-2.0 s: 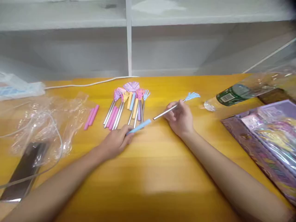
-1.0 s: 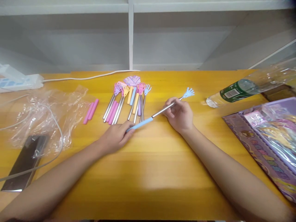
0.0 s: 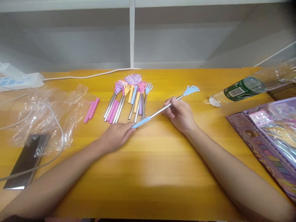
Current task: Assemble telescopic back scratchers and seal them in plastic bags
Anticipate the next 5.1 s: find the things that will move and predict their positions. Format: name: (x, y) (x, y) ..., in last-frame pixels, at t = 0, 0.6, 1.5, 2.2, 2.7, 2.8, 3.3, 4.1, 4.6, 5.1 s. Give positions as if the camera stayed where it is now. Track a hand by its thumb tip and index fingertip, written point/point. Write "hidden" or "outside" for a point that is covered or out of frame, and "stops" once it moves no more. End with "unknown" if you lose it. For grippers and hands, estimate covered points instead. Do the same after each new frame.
telescopic metal rod with blue claw: (175, 102) (177, 104) (164, 108) (161, 113) (159, 116) (158, 116) (159, 115) (157, 116) (157, 116) (149, 128)
left hand: (134, 129)/(137, 127) (135, 130)/(134, 131) (134, 130)/(132, 132) (133, 132)/(130, 135) (134, 132)/(130, 135) (135, 132)/(130, 134) (136, 131)/(131, 135) (136, 131)/(131, 134) (135, 132)/(131, 134) (139, 138)/(135, 142)
right hand: (173, 99)/(167, 105) (165, 107)/(159, 112) (163, 105)/(162, 108) (155, 114)/(156, 117) (152, 117)/(153, 119) (152, 118)/(152, 120) (154, 113)/(153, 117) (151, 116)/(148, 121) (149, 118)/(147, 124) (139, 133)/(138, 138)

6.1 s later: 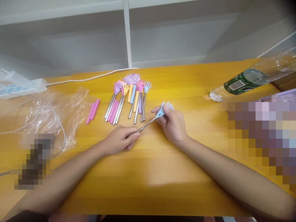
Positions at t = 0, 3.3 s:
telescopic metal rod with blue claw: (155, 118) (214, 131)
left hand: (140, 134)/(131, 144) (142, 143)/(143, 143)

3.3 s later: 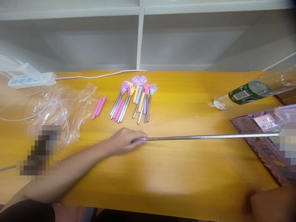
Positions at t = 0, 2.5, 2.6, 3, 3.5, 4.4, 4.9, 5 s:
telescopic metal rod with blue claw: (217, 136) (206, 121) (204, 121) (197, 121) (178, 124) (162, 131) (150, 151) (150, 152)
left hand: (145, 143)/(146, 143) (104, 122)/(105, 119) (106, 122)/(107, 119) (106, 123)/(107, 120) (110, 126)/(112, 122) (121, 134)/(122, 131) (135, 151)/(137, 148) (134, 151)/(135, 149)

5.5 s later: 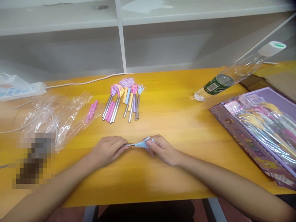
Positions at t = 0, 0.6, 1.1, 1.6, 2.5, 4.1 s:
telescopic metal rod with blue claw: (139, 144) (142, 145) (141, 143) (140, 140) (142, 134) (174, 112)
left hand: (126, 148)/(126, 146) (127, 150)/(128, 148) (127, 148)/(127, 147) (127, 146)/(127, 146) (123, 142)/(122, 143) (107, 126)/(108, 126)
right hand: (146, 141)/(153, 155) (144, 145)/(155, 157) (145, 141)/(154, 154) (146, 138)/(155, 149) (153, 128)/(162, 140) (223, 102)/(229, 110)

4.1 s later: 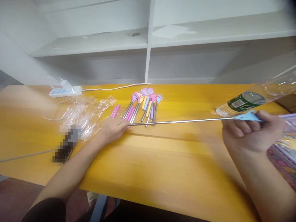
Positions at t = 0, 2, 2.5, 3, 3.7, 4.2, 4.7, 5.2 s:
telescopic metal rod with blue claw: (194, 121) (203, 116) (204, 117) (206, 121) (175, 123) (175, 125) (165, 134) (166, 136)
left hand: (128, 125)/(128, 126) (114, 119)/(115, 115) (116, 118)/(116, 116) (123, 124)/(124, 123) (128, 128)/(129, 127) (130, 129)/(130, 128) (136, 138)/(136, 137) (138, 141)/(139, 141)

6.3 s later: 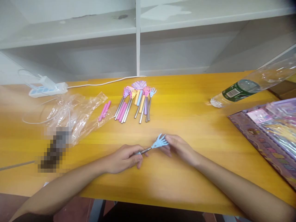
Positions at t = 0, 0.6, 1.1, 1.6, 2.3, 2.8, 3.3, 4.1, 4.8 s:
telescopic metal rod with blue claw: (154, 146) (179, 126) (163, 136) (149, 134) (154, 130) (157, 129) (161, 127) (156, 128) (157, 127)
light blue handle grip: (138, 154) (160, 148) (164, 171) (167, 162) (166, 161) (166, 163) (166, 158) (163, 159) (164, 156)
clear plastic bag: hidden hidden (103, 120) (121, 126) (139, 131) (148, 123) (150, 121) (141, 122) (147, 123)
clear plastic bag: hidden hidden hidden hidden (102, 131) (91, 136) stops
left hand: (144, 156)/(146, 159) (107, 120)/(107, 116) (105, 104)/(104, 109) unknown
right hand: (165, 134)/(169, 148) (187, 110)/(190, 126) (164, 126)/(167, 135) (149, 135)/(145, 129) (149, 133)/(147, 133) (155, 133)/(151, 133) (155, 129)/(153, 129) (146, 130)/(147, 132) (151, 129)/(149, 130)

